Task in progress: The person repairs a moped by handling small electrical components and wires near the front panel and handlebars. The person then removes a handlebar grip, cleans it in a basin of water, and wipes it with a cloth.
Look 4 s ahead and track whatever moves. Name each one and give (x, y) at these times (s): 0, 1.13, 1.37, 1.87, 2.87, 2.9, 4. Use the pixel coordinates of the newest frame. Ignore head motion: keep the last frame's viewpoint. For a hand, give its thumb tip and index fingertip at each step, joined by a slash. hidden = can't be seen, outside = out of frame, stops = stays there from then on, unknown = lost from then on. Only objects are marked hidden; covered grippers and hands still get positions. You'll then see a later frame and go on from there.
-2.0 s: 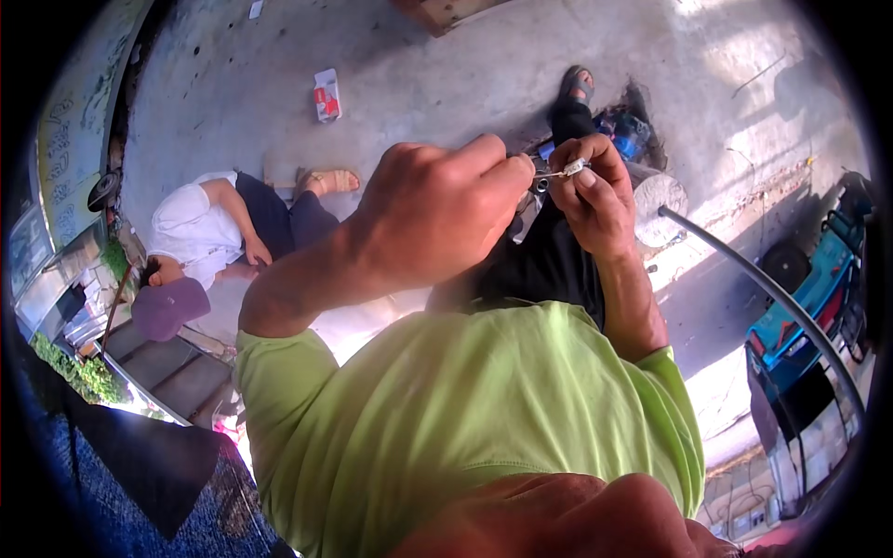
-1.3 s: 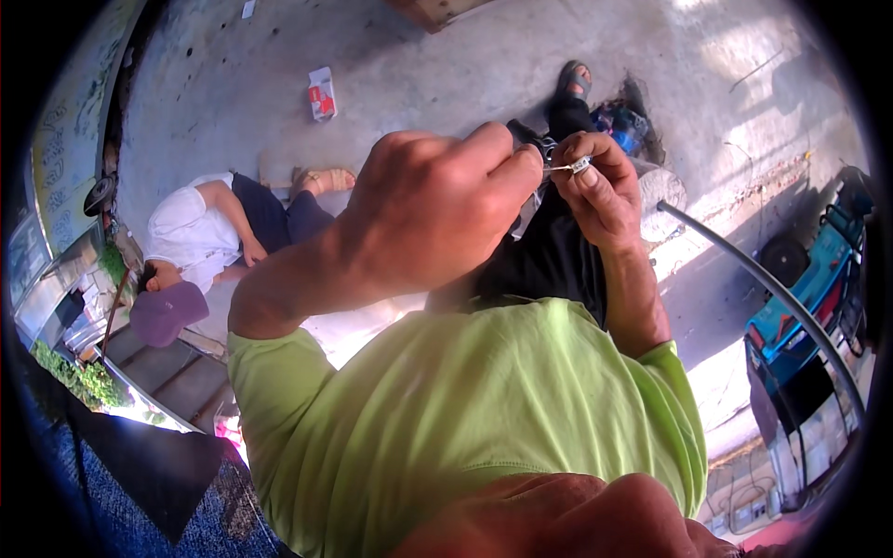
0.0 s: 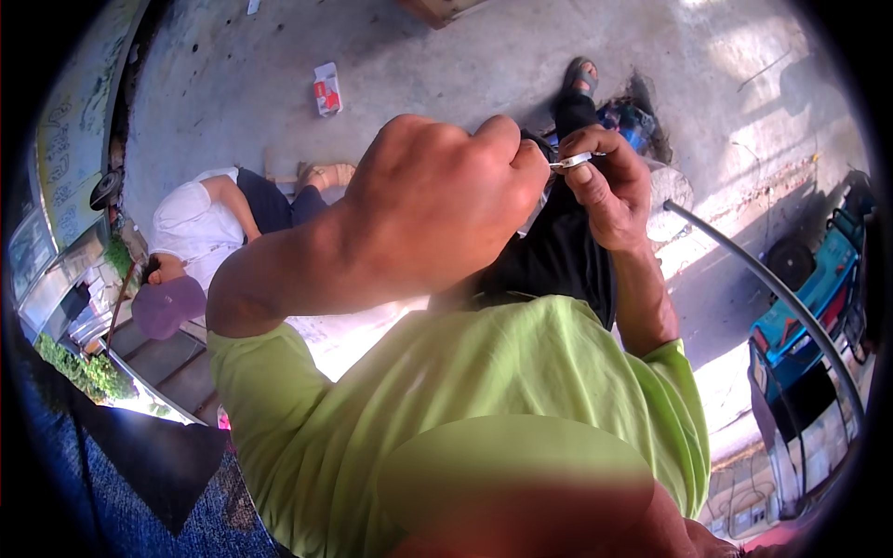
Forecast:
black throttle grip with cable: (537, 145) hidden hidden hidden (569, 165) (571, 165) (560, 149)
small white wire connector: (575, 160) (542, 167) (534, 168) (529, 165) (622, 192) (622, 191) (592, 176)
thin metal pick: (555, 166) (528, 149) (513, 152) (504, 141) (609, 203) (609, 203) (576, 183)
left hand: (497, 185)/(509, 167) (525, 178)/(526, 158) (524, 174)/(527, 159) (520, 160)/(521, 158) (549, 217)/(597, 195) (549, 217)/(598, 195) (521, 195)/(560, 176)
right hand: (575, 166)/(568, 153) (549, 174)/(542, 168) (530, 181)/(533, 174) (564, 171)/(566, 166) (634, 200)/(614, 187) (633, 199)/(614, 186) (593, 177)/(590, 168)

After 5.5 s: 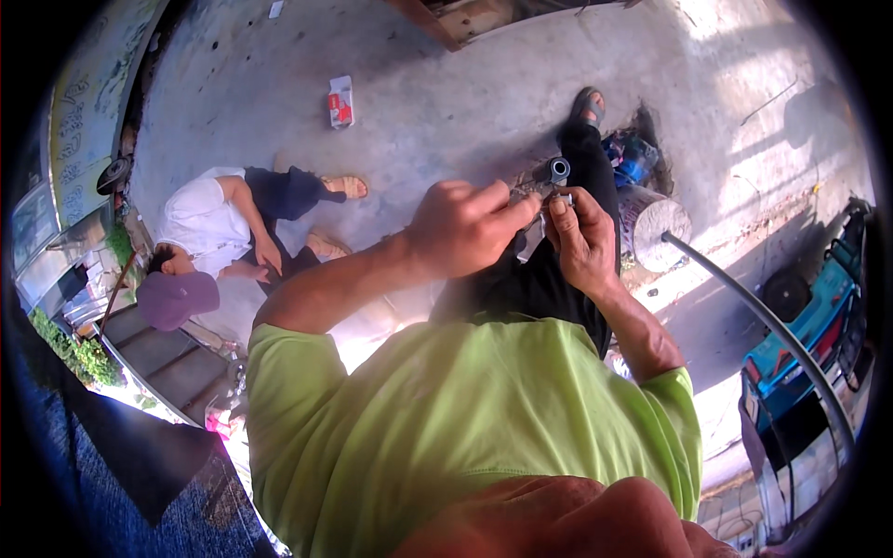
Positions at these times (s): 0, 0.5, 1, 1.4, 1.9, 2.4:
black throttle grip with cable: (557, 172) (553, 193) (560, 161) (561, 171) (569, 174) (589, 169)
thin metal pick: (546, 198) hidden hidden hidden (538, 179) (546, 174)
left hand: (509, 212)/(528, 202) (530, 215)/(527, 211) (526, 211)/(529, 220) (530, 202)/(530, 184) (542, 197)/(544, 189) (545, 197)/(547, 192)

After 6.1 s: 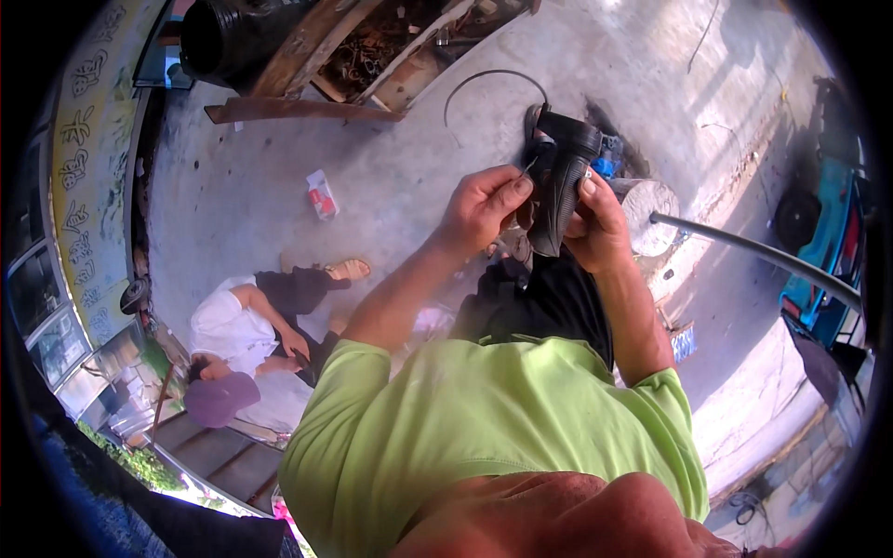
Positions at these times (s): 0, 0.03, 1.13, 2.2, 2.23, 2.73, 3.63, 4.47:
black throttle grip with cable: (561, 170) (560, 173) (493, 322) (482, 437) (482, 440) (456, 489) (444, 549) (461, 509)
small white wire connector: (589, 173) (590, 173) (513, 292) hidden hidden (420, 494) hidden (452, 527)
thin metal pick: (529, 166) (525, 160) hidden hidden hidden hidden (491, 497) hidden
left hand: (529, 192)/(530, 194) (525, 185)/(526, 189) (400, 410)/(403, 395) (468, 461)/(476, 454) (470, 465)/(477, 457) (484, 483)/(488, 476) (477, 496)/(480, 490) (451, 503)/(453, 498)
right hand: (580, 185)/(560, 170) (582, 185)/(560, 168) (509, 311)/(507, 290) (445, 432)/(453, 430) (445, 435)/(452, 433) (429, 493)/(430, 491) outside (454, 526)/(459, 530)

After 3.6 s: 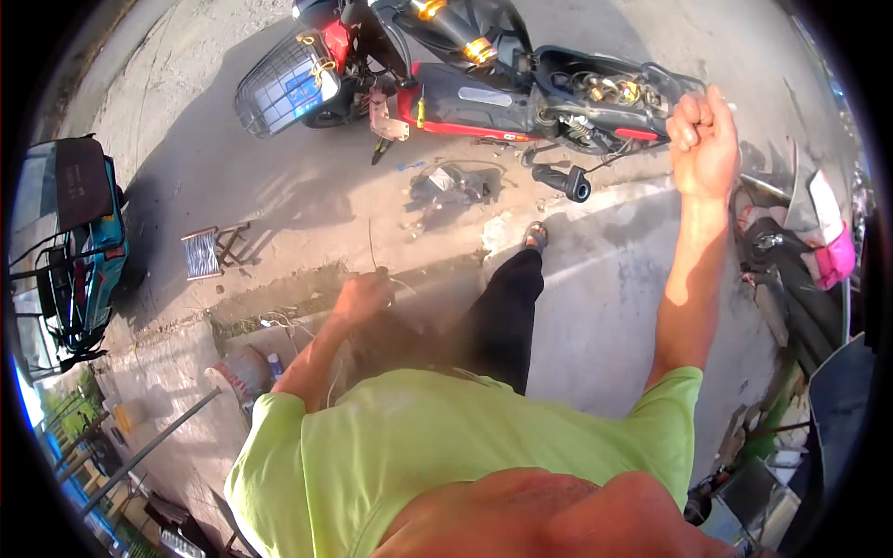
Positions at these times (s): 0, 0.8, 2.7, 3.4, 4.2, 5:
black throttle grip with cable: (564, 181) (521, 148) (462, 171) (448, 174) (439, 169) (434, 168)
left hand: (389, 285)/(380, 291) (523, 190)/(517, 194) (437, 137)/(434, 133) (423, 145)/(420, 139) (424, 133)/(424, 129) (420, 133)/(419, 132)
right hand: (717, 94)/(708, 129) (572, 100)/(568, 78) (447, 142)/(442, 151) (435, 139)/(431, 138) (433, 130)/(432, 127) (427, 123)/(426, 122)

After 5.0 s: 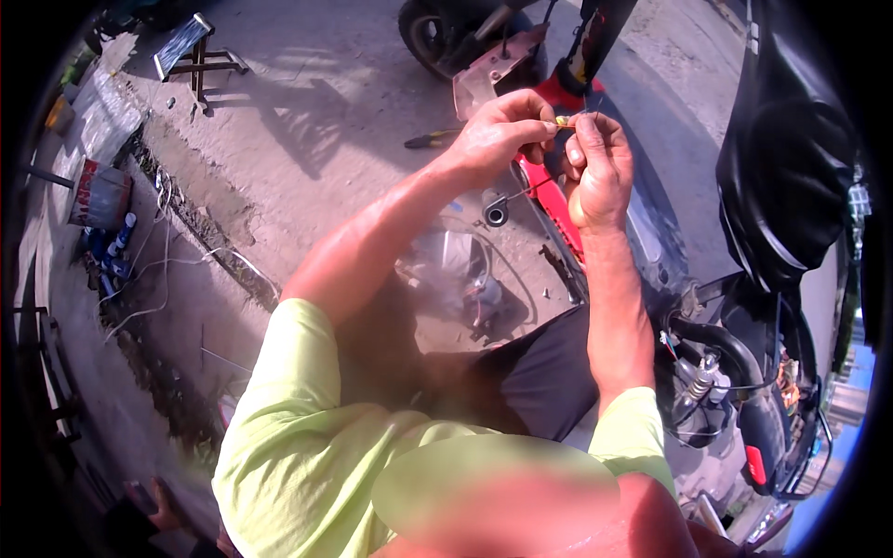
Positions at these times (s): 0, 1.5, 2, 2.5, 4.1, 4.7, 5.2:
black throttle grip with cable: (497, 213) (508, 236) (497, 228) (525, 253) (551, 239) (551, 260) (546, 258)
left hand: (550, 127)/(550, 124) (536, 93)/(537, 96) outside outside outside outside outside
right hand: (584, 122)/(584, 120) (561, 143)/(566, 134) (576, 159)/(585, 146) (597, 178)/(602, 167) (569, 165)/(573, 158) (568, 164)/(571, 158) (561, 160)/(565, 153)

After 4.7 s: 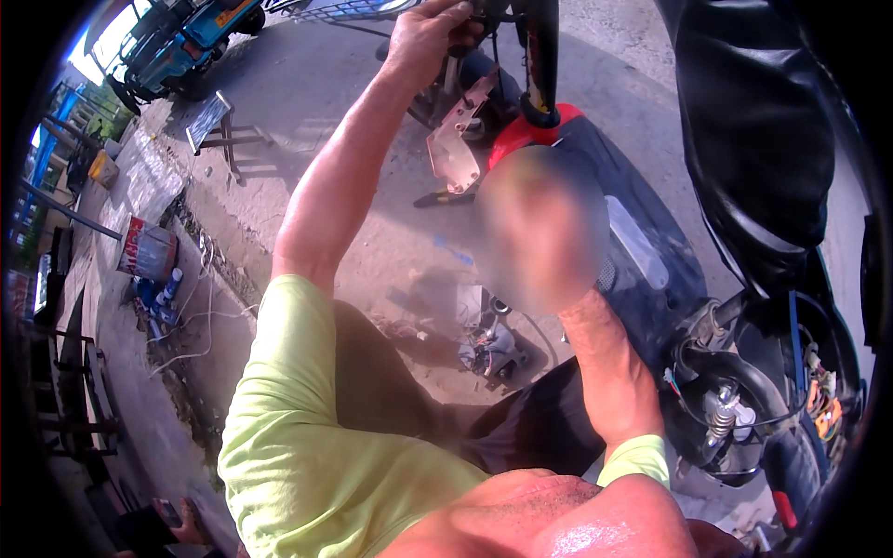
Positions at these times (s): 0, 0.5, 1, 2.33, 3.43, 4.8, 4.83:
black throttle grip with cable: (498, 303) (494, 301) (490, 300) (494, 284) (497, 283) (449, 249) (448, 244)
left hand: (467, 6)/(474, 1) (467, 7)/(473, 2) (471, 11)/(477, 6) outside outside (423, 70)/(432, 67) (426, 72)/(435, 68)
right hand: (502, 202)/(507, 195) (496, 200)/(502, 192) (495, 205)/(504, 194) (508, 194)/(510, 185) (510, 194)/(515, 184) (477, 90)/(478, 84) (472, 85)/(473, 79)

